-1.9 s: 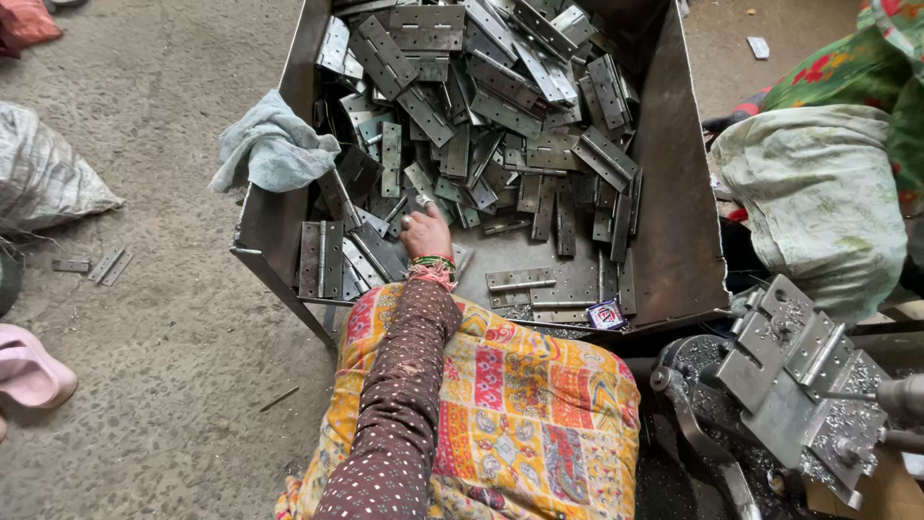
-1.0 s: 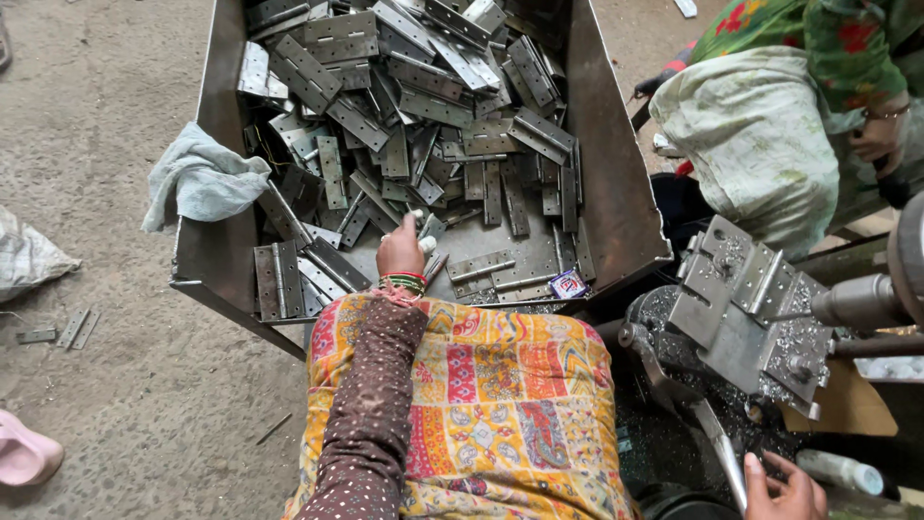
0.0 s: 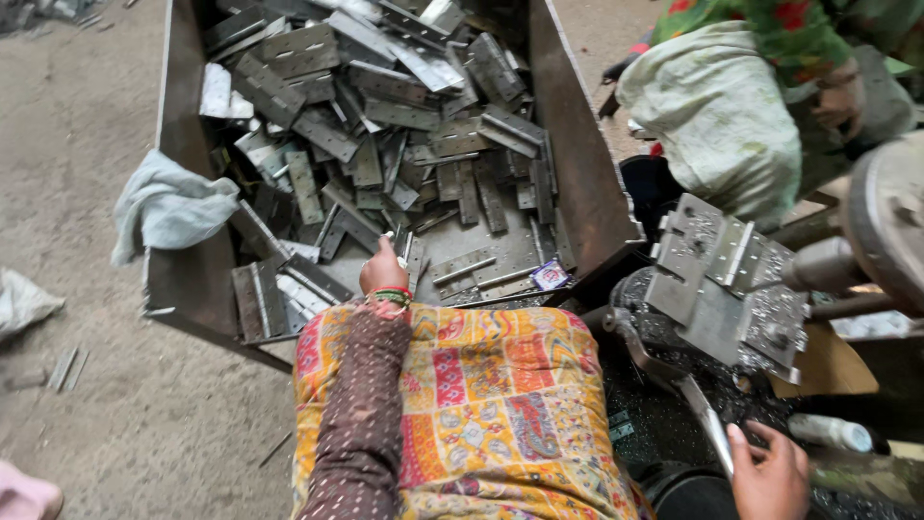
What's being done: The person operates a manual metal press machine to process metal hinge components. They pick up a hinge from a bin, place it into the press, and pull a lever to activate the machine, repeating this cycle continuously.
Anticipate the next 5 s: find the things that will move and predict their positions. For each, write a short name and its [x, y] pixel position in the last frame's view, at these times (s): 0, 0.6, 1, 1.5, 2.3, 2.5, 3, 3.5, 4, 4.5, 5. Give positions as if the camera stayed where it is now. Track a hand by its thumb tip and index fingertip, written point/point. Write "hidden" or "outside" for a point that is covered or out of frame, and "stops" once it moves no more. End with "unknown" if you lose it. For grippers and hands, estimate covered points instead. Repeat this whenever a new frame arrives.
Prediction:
metal press lever: [700, 407] [715, 417] [707, 408] [677, 421] [682, 414] [664, 428] [661, 429] [717, 424] [722, 431] [721, 433] [685, 421]
steel hinge: [736, 256] [736, 256] [736, 256] [736, 256] [756, 213] [756, 215] hidden hidden hidden hidden hidden
steel hinge: [406, 257] [687, 301] [703, 307] [707, 309] [720, 275] [721, 274] [727, 253] [711, 325] [709, 319] [683, 295] [713, 305]
left hand: [397, 261]/[387, 239] [708, 327]/[693, 288] [711, 353]/[709, 321] [707, 349]/[705, 332] [724, 315]/[723, 296] [715, 324]/[714, 309] [716, 300]/[708, 295] [708, 378]/[708, 363] [759, 354]/[757, 352] [702, 335]/[688, 286] [725, 350]/[714, 326]
right hand: [731, 430]/[753, 426] [722, 437]/[746, 431] [712, 436]/[740, 431] [662, 454]/[689, 458] [662, 450]/[692, 459] [645, 459]/[667, 464] [645, 457]/[667, 462] [740, 437]/[771, 434] [754, 444]/[783, 442] [747, 444]/[779, 442] [674, 448]/[719, 444]

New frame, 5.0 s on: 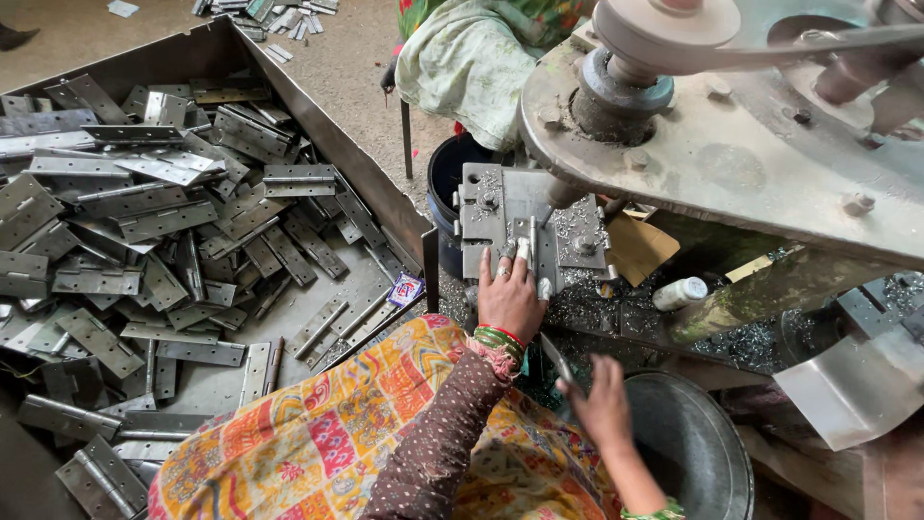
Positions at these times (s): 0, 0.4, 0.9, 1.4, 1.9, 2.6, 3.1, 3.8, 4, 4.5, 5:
steel hinge: [531, 248] [532, 262] [525, 235] [530, 229] [529, 213] [527, 199] stops
steel hinge: [254, 373] [254, 373] [254, 373] [254, 373] [254, 373] [254, 373] [254, 373] [233, 359] [232, 362] [461, 261] [525, 271]
left hand: [537, 285]/[522, 270] [527, 302]/[523, 286] [527, 272]/[520, 260] [527, 275]/[522, 267] [529, 254]/[524, 244] [524, 252]/[520, 250] [307, 334]/[296, 317] [242, 361]/[225, 357] [239, 369]/[212, 356] [444, 269]/[445, 236] [546, 330]/[539, 281]
right hand: [557, 382]/[589, 357] [558, 395]/[584, 374] [556, 394]/[581, 391] [554, 397]/[572, 392] [553, 395]/[573, 396] [553, 400]/[571, 389] [584, 356]/[599, 340] [578, 354]/[592, 341] [577, 355]/[590, 340] [567, 360]/[583, 344] [567, 366]/[582, 348]

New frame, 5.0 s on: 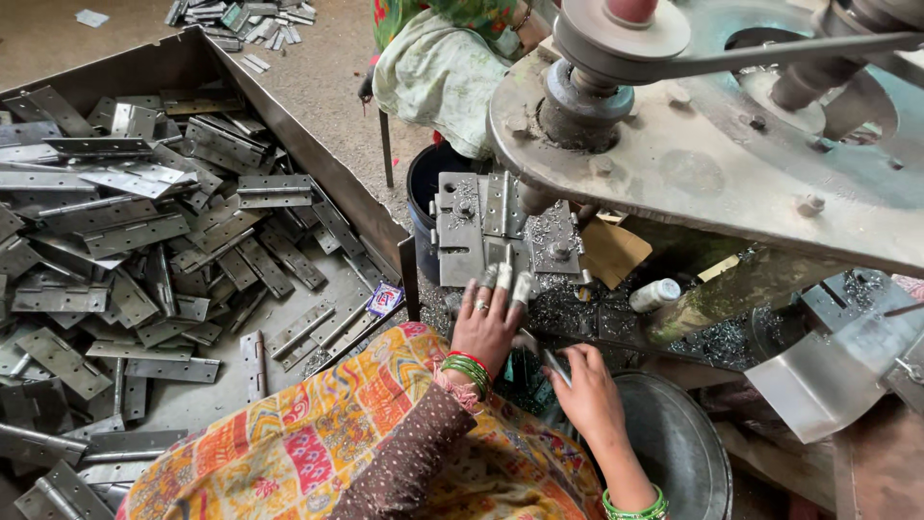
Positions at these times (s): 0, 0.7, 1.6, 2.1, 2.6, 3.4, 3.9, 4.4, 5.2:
metal press lever: [546, 355] [561, 376] [537, 367] [544, 354] [541, 344] [543, 358] [545, 347] [545, 361] [549, 356]
steel hinge: [504, 205] [504, 205] [504, 205] [508, 188] [506, 186] hidden hidden hidden hidden
steel hinge: [504, 274] [534, 332] [508, 254] [510, 253] [508, 251] [508, 239] [511, 226] [511, 224] [519, 266]
left hand: [527, 333]/[519, 283] [539, 361]/[545, 340] [506, 293]/[500, 274] [509, 289]/[501, 272] [506, 297]/[500, 280] [509, 278]/[504, 277] [508, 267]/[506, 268] [506, 265]/[508, 262] [518, 314]/[516, 298]
right hand: [550, 368]/[564, 349] [581, 352]/[600, 336] [537, 400]/[563, 387] [548, 393]/[569, 382] [544, 384]/[572, 367] [543, 393]/[568, 384] [546, 386]/[570, 374] [544, 396]/[571, 388] [571, 346]/[588, 331]

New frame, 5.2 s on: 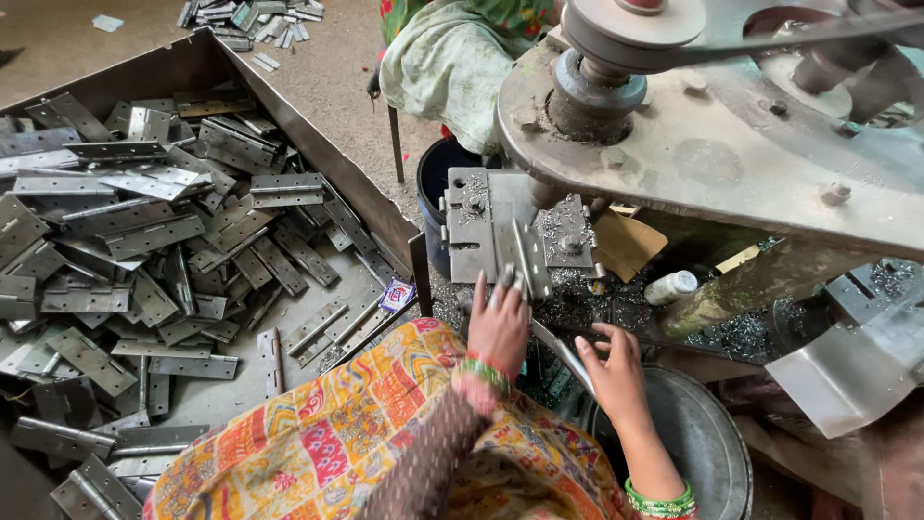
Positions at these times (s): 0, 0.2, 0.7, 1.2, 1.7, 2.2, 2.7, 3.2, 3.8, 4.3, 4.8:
metal press lever: [557, 350] [574, 358] [557, 343] [561, 349] [549, 360] [548, 365] [549, 357] [552, 346] [550, 342] [549, 332] [546, 340]
steel hinge: [524, 260] [539, 291] [475, 243] [516, 265] [521, 248] [514, 232] [515, 215] [511, 199] stops
steel hinge: [270, 363] [270, 363] [270, 363] [270, 363] [270, 363] [270, 363] [270, 363] [270, 363] [270, 363] [257, 348] [301, 305]
left hand: [525, 309]/[523, 293] [524, 318]/[525, 303] [513, 270]/[510, 253] [535, 304]/[513, 271] [525, 287]/[512, 257] [510, 271]/[507, 247] [513, 257]/[511, 250] [506, 250]/[508, 242] [375, 303]/[372, 280] [265, 373]/[239, 360] [293, 340]/[281, 312]
right hand: [580, 339]/[596, 324] [586, 339]/[603, 322] [579, 340]/[593, 327] [577, 344]/[591, 333] [548, 391]/[569, 377] [551, 387]/[569, 384] [550, 387]/[571, 385] [556, 380]/[577, 369] [569, 348]/[589, 328] [572, 337]/[593, 322] [565, 343]/[582, 327]

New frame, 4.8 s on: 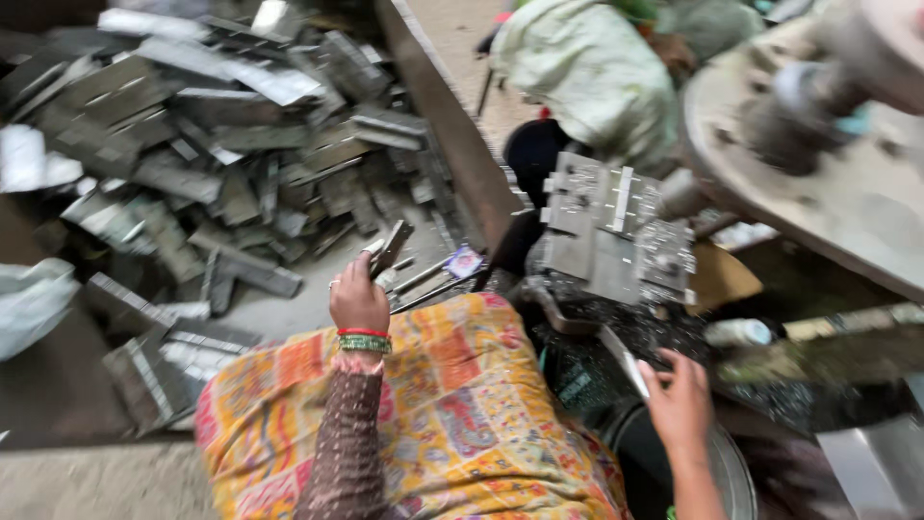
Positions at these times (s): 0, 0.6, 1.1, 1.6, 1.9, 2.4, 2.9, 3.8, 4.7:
metal press lever: [621, 355] [636, 353] [641, 361] [604, 376] [623, 356] [615, 372] [610, 373] [643, 369] [654, 375]
steel hinge: [621, 199] [621, 199] [621, 199] [624, 189] [630, 171] hidden hidden hidden hidden
steel hinge: [388, 250] [608, 268] [628, 277] [629, 259] [633, 240] [627, 245] [635, 223] [643, 278] [609, 241]
left hand: [371, 283]/[368, 252] [577, 292]/[592, 258] [618, 318]/[614, 285] [615, 308]/[610, 281] [622, 282]/[615, 264] [610, 283]/[608, 267] [614, 267]/[611, 257] [625, 324]/[622, 305] [580, 284]/[569, 238]
right hand: [643, 365]/[664, 353] [645, 371]/[668, 356] [639, 374]/[661, 360] [597, 410]/[616, 401] [614, 395]/[636, 390] [604, 402]/[630, 394] [599, 402]/[623, 407] [661, 369]/[681, 358] [661, 375]/[681, 363]

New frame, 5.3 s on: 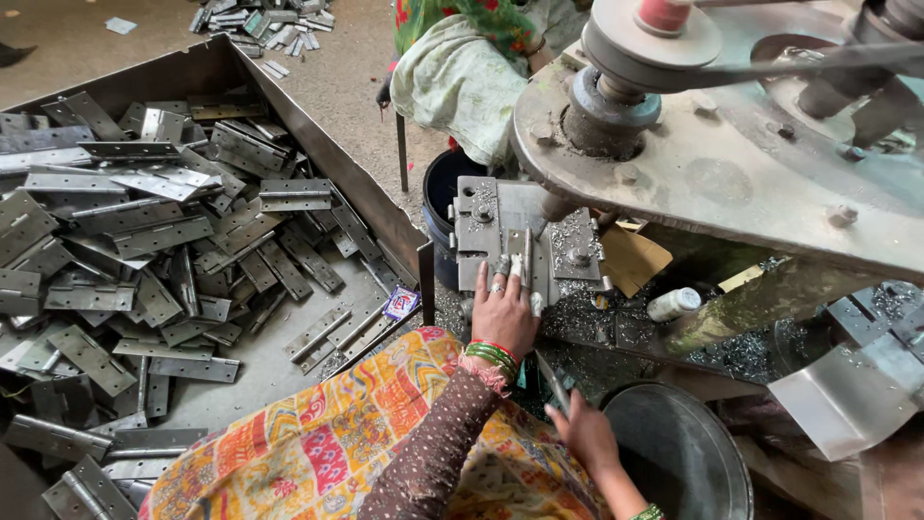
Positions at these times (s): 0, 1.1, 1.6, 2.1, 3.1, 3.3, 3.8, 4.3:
metal press lever: [550, 377] [553, 364] [554, 361] [548, 371] [521, 368] [521, 368] [562, 334] [556, 329]
steel hinge: [527, 263] [521, 229] [521, 217] [524, 213] [486, 227] stops
steel hinge: [195, 367] [195, 367] [195, 367] [195, 367] [195, 367] [195, 367] [195, 367] [229, 385]
left hand: [533, 301]/[520, 271] [520, 264]/[517, 248] [516, 270]/[515, 263] [513, 260]/[509, 260] [472, 432]/[474, 397] [426, 400]/[431, 378] [145, 344]/[137, 318] [193, 396]/[201, 378]
right hand: [551, 403]/[574, 388] [552, 396]/[575, 394] [554, 401]/[579, 393] [546, 408]/[568, 411] [520, 380]/[510, 373] [512, 392]/[502, 368] [589, 330]/[600, 329] [580, 355]/[594, 332]

